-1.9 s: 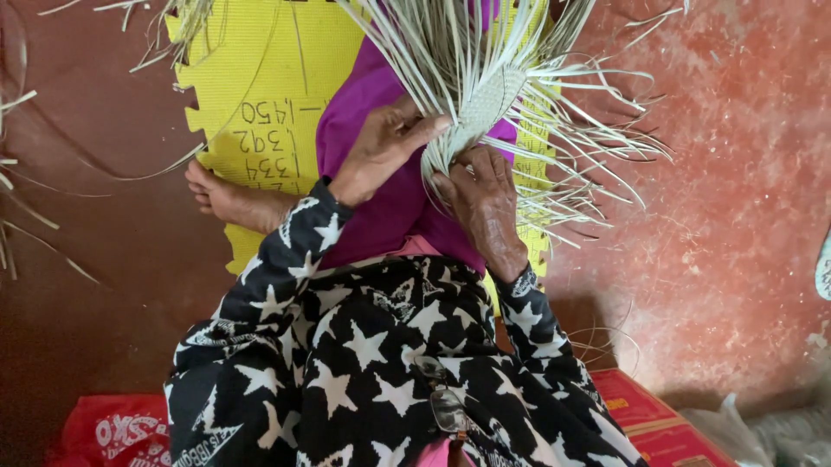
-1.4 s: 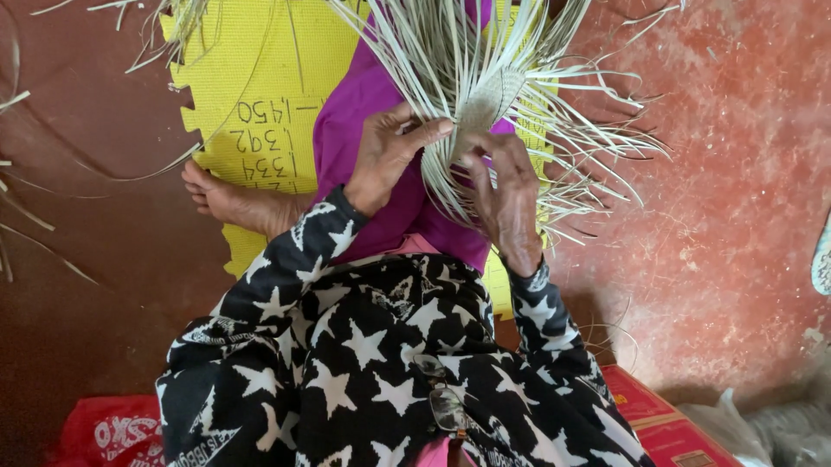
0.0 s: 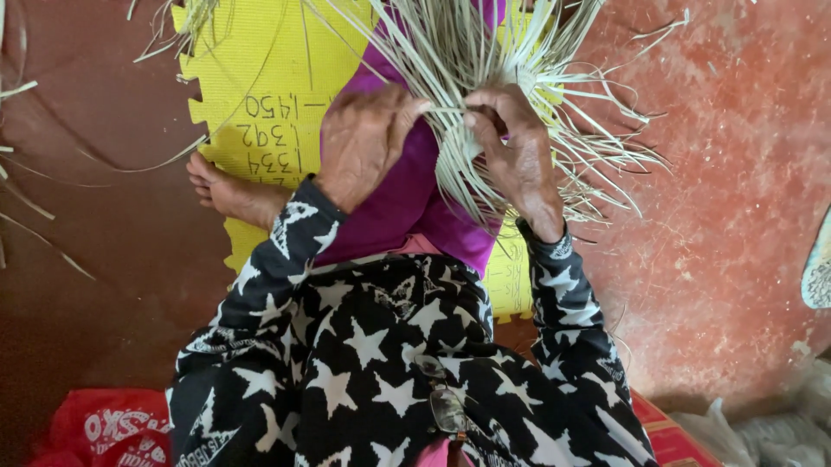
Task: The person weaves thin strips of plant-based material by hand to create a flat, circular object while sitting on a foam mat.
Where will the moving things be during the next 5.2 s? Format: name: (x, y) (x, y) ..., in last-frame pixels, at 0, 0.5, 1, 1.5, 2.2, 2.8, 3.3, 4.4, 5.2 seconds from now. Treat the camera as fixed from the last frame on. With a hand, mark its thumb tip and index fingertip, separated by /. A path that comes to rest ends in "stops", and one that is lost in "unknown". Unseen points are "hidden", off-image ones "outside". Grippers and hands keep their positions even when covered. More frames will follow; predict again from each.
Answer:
partly woven palm-strip piece: (486, 101) (492, 103) (492, 107) (487, 111) (500, 107) (496, 107) (488, 115) (500, 115) (502, 119)
left hand: (423, 107)/(408, 99) (446, 132)/(454, 141) (454, 135)/(470, 152) (448, 136)/(448, 136) (470, 137)/(474, 144) (471, 144)/(468, 144) (467, 143)/(459, 144) (463, 142)/(472, 145) (472, 149)/(477, 153)
right hand: (469, 116)/(467, 102) (470, 160)/(489, 109) (464, 145)/(446, 137) (521, 139)/(522, 86) (477, 123)/(468, 119) (475, 131)/(457, 116) (464, 134)/(490, 140) (475, 143)/(465, 134) (488, 139)/(482, 145)

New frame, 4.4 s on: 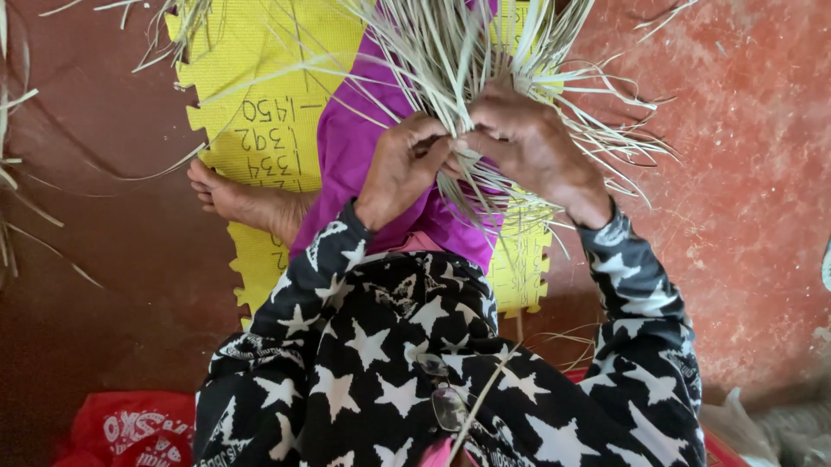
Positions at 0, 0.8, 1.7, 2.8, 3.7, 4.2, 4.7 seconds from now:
left hand: (452, 137)/(462, 139) (463, 143)/(469, 146) (461, 144)/(474, 133) (448, 163)/(461, 131) (454, 134)/(445, 144) (475, 149)/(471, 113) (389, 48)/(386, 95)
right hand: (464, 137)/(453, 128) (476, 133)/(471, 138) (465, 125)/(466, 124) (452, 132)/(451, 117) (481, 160)/(475, 153) (457, 163)/(463, 159) (474, 173)/(484, 167)

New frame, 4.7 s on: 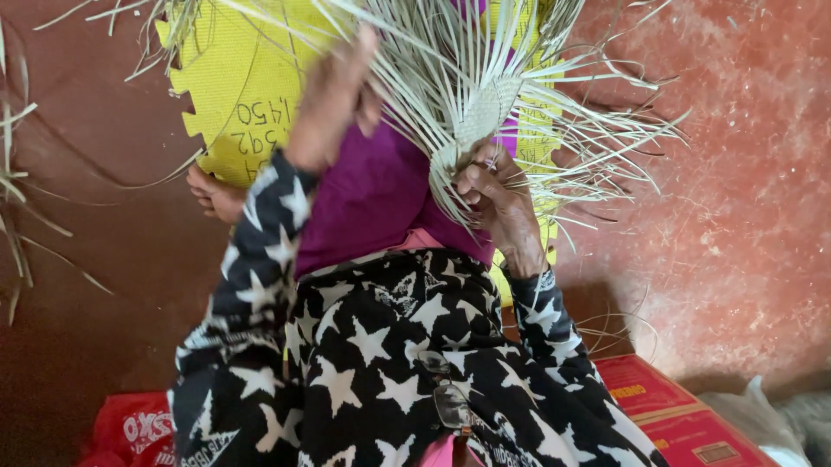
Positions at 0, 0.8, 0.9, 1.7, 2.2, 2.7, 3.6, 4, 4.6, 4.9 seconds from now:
partly woven palm-strip piece: (480, 114) (478, 68) (481, 80) (488, 73) (489, 72) (488, 74) (485, 80) (503, 90) stops
left hand: (371, 45)/(372, 93) (440, 116)/(439, 111) (449, 124)/(440, 127) (453, 121)/(449, 111) (455, 102)/(441, 43) (424, 116)/(389, 37) (443, 125)/(454, 128) (462, 141)/(472, 134) (465, 150)/(471, 144) (465, 145)/(476, 135)
right hand: (468, 169)/(477, 162) (488, 113)/(489, 103) (496, 118)/(526, 102) (464, 119)/(452, 91) (459, 106)/(465, 104) (444, 104)/(444, 97) (490, 118)/(497, 129) (486, 163)/(495, 125) (533, 114)/(466, 138) (489, 129)/(474, 125)

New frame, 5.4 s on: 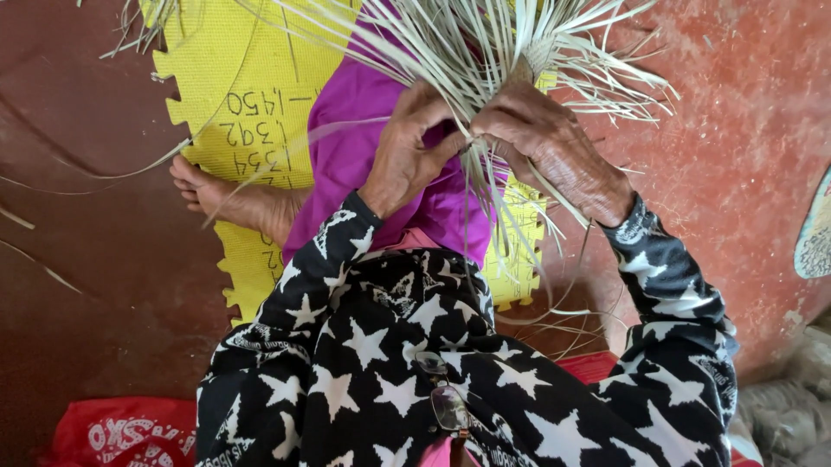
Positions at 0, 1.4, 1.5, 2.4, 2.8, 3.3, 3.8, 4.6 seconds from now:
left hand: (471, 141)/(474, 126) (465, 135)/(475, 138) (464, 142)/(473, 142) (464, 138)/(470, 133) (460, 127)/(461, 125) (468, 140)/(480, 128) stops
right hand: (495, 132)/(481, 134) (486, 136)/(478, 139) (484, 124)/(477, 127) (459, 122)/(468, 106) (481, 145)/(472, 146) (470, 98)/(473, 98) (473, 124)/(475, 105) (413, 156)/(425, 131)

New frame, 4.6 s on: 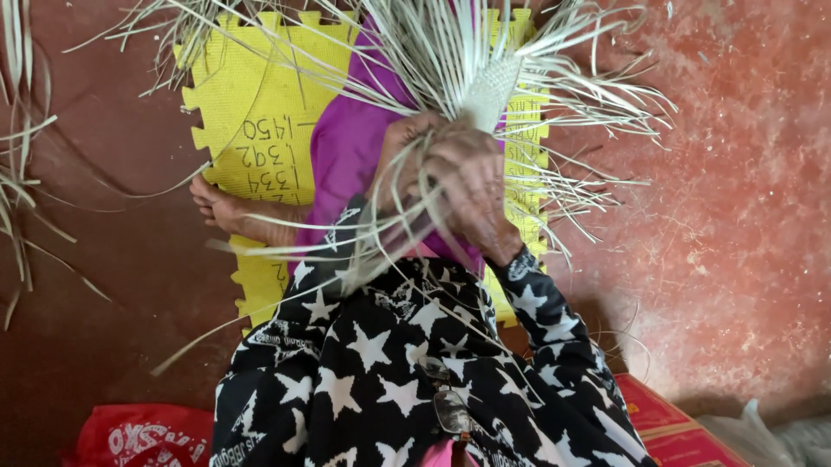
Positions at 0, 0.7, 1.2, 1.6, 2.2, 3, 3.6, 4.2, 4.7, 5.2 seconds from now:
partly woven palm-strip piece: (483, 101) (460, 110) (461, 91) (463, 89) (437, 78) (424, 89) (435, 86) (434, 93) (432, 92) (430, 99)
left hand: (456, 147)/(457, 137) (316, 8)/(357, 57) (437, 110)/(421, 130) (449, 143)/(447, 126) (411, 122)/(407, 122) (414, 138)/(386, 91) (374, 167)/(378, 159) (382, 140)/(392, 133) (391, 148)/(399, 147) (395, 152)/(400, 154)
right hand: (414, 170)/(424, 147) (498, 179)/(554, 157) (429, 159)/(446, 156) (422, 156)/(435, 162) (421, 161)/(428, 134) (369, 188)/(347, 189) (397, 126)/(393, 123) (430, 154)/(443, 151) (415, 162)/(405, 142) (412, 152)/(403, 146)

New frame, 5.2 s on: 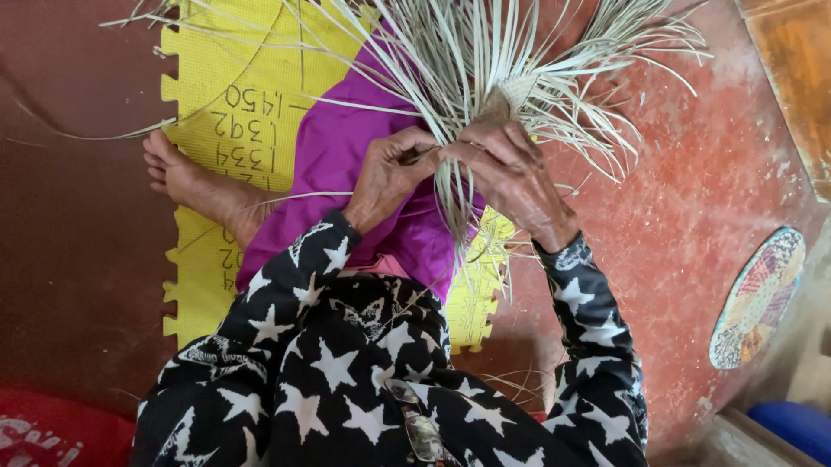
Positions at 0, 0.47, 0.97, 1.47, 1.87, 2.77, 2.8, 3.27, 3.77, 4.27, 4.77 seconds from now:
partly woven palm-strip piece: (493, 112) (495, 110) (496, 119) (494, 125) (495, 124) (488, 126) stops
left hand: (443, 153)/(448, 156) (455, 154)/(463, 149) (454, 147)/(454, 140) (452, 154)/(462, 155) (459, 156)/(465, 154) (446, 153)/(459, 155) (446, 152)/(457, 154) (462, 157)/(459, 161) (456, 155)/(454, 155) (453, 150)/(450, 155) (471, 167)/(466, 161)
right hand: (458, 157)/(452, 149) (463, 136)/(456, 140) (474, 147)/(461, 144) (512, 182)/(513, 195) (466, 140)/(461, 126) (470, 160)/(457, 154) (473, 163)/(457, 156) (458, 149)/(459, 145) (475, 167)/(459, 165) (472, 158)/(464, 161) (478, 151)/(465, 151)

